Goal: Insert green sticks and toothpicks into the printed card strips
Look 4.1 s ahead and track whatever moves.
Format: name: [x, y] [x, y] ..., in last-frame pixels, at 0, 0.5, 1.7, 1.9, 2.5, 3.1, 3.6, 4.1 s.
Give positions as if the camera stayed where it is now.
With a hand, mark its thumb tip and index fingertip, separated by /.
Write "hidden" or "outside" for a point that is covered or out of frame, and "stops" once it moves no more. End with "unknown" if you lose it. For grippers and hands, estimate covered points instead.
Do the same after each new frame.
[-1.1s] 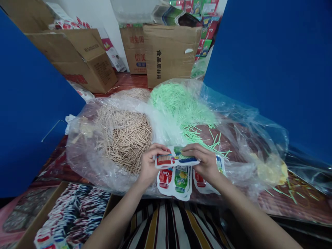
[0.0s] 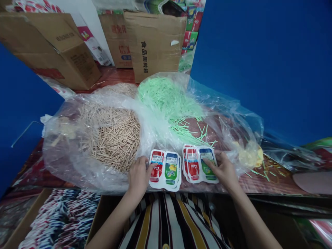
red and green printed pouch: [201, 165] [196, 159] stops
red and green printed pouch: [164, 169] [162, 166] [134, 180] [130, 182] [136, 184] [138, 179] [137, 180] [124, 174]
bunch of tan toothpicks: hidden hidden hidden hidden hidden [126, 139] [122, 143] [120, 143]
left hand: [153, 162]/[149, 163] [151, 160]/[151, 167] [123, 173]/[125, 177] [119, 173]/[123, 177] [121, 174]/[127, 176] [123, 174]/[128, 176] [122, 174]/[128, 176] [111, 169]/[116, 171]
right hand: [205, 160]/[211, 154] [202, 156]/[204, 147] [124, 145]/[130, 138] [127, 147]/[129, 141] [124, 143]/[125, 143] [122, 140]/[127, 140] [122, 147]/[124, 147] [114, 139]/[119, 144]

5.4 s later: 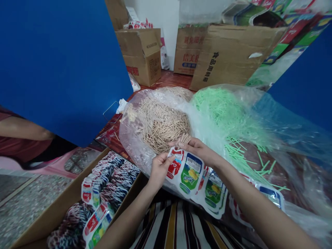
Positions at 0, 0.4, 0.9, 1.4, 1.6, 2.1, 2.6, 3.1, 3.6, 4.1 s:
red and green printed pouch: [184, 170] [187, 170] [186, 168] [191, 169] [191, 169] [198, 171] [196, 167] [204, 173] [205, 176] [215, 173]
bunch of tan toothpicks: [182, 141] [181, 149] hidden hidden hidden hidden hidden hidden hidden hidden
left hand: [175, 156]/[175, 159] [178, 158]/[178, 159] [180, 159]/[180, 160] [183, 159]/[183, 163] [184, 156]/[185, 160] [198, 170]/[194, 166] [194, 166]/[197, 166] [203, 173]/[198, 170] [204, 175]/[200, 171] [210, 175]/[207, 172]
right hand: [181, 145]/[174, 143] [184, 149]/[175, 145] [189, 170]/[182, 152] [192, 167]/[186, 158] [192, 167]/[187, 159] [199, 164]/[195, 156] [208, 171]/[200, 168] [206, 160]/[210, 169] [207, 169]/[205, 170] [223, 176]/[217, 174]

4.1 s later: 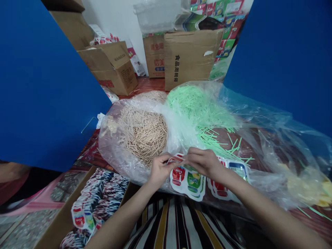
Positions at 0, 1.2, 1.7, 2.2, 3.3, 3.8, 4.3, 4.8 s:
red and green printed pouch: [183, 161] [186, 171] [189, 169] [186, 165] [188, 169] [187, 169] [189, 170] [190, 159]
bunch of green sticks: hidden hidden hidden hidden hidden [216, 131] [219, 133] [218, 140]
left hand: [180, 164]/[179, 162] [179, 169]/[185, 169] [188, 171]/[187, 164] [192, 163]/[187, 160] [192, 166]/[189, 162] [190, 163]/[186, 163] [194, 164]/[189, 162] [193, 155]/[191, 152]
right hand: [187, 161]/[183, 162] [195, 170]/[189, 168] [191, 160]/[193, 165] [192, 158]/[201, 164] [204, 139]/[207, 133] [210, 133]/[215, 136] [214, 133]/[221, 137] [215, 132]/[216, 136]

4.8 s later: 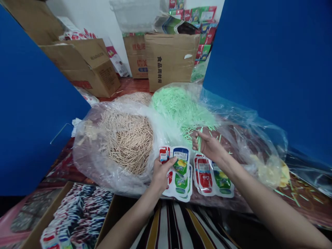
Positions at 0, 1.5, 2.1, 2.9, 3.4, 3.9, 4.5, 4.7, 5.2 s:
red and green printed pouch: [174, 161] [174, 160] [175, 162] [174, 166] [174, 167] [176, 167] [176, 167] [177, 168] [182, 168]
bunch of green sticks: [200, 139] [188, 146] [189, 147] hidden hidden [210, 131] [206, 135] [211, 134] [199, 140]
left hand: [178, 157]/[175, 154] [179, 159]/[175, 154] [181, 159]/[178, 158] [179, 162]/[176, 159] [180, 161]/[176, 160] [182, 163]/[178, 161] [183, 163]/[179, 161] [183, 164]/[179, 162] [188, 164]/[184, 161]
right hand: [197, 132]/[198, 136] [177, 154]/[182, 155] [177, 155]/[182, 156] [197, 134]/[199, 137] [197, 137]/[199, 140] [205, 130]/[205, 132] [201, 138]/[203, 136] [207, 128]/[207, 133] [200, 138]/[197, 138]

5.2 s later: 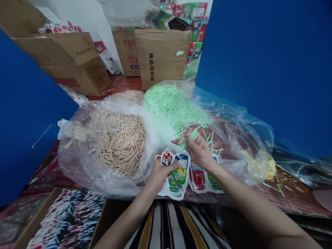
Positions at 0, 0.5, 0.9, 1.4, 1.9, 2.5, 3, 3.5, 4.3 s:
red and green printed pouch: [174, 167] [172, 164] [171, 165] [171, 165] [170, 164] [167, 162] [168, 164] [174, 159] [199, 180]
bunch of green sticks: [190, 138] [186, 142] [185, 143] [182, 145] [181, 149] hidden hidden hidden hidden
left hand: [181, 163]/[177, 160] [179, 161]/[175, 157] [177, 161]/[174, 154] [176, 162]/[173, 159] [174, 159]/[172, 157] [171, 157]/[169, 156] [172, 160]/[169, 157] [172, 161]/[170, 156] [196, 181]/[194, 177]
right hand: [191, 137]/[188, 136] [184, 143]/[179, 145] [184, 144]/[178, 145] [176, 150]/[176, 148] [180, 148]/[176, 145] [177, 160]/[177, 151] [174, 167]/[174, 160] [180, 160]/[180, 157] [211, 178]/[211, 166]

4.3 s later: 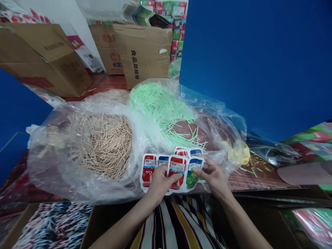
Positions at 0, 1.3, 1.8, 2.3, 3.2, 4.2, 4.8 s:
red and green printed pouch: [155, 171] [149, 174] [140, 173] [118, 185] [71, 190] [62, 180] [70, 172]
left hand: [182, 174]/[180, 170] [144, 167]/[143, 161] [140, 164]/[144, 165] [133, 165]/[135, 173] [93, 179]/[98, 183] [89, 169]/[96, 170] [95, 161]/[101, 165]
right hand: [195, 170]/[195, 158] [153, 158]/[150, 154] [154, 157]/[146, 155] [132, 154]/[137, 158] [118, 141]/[121, 143] unknown

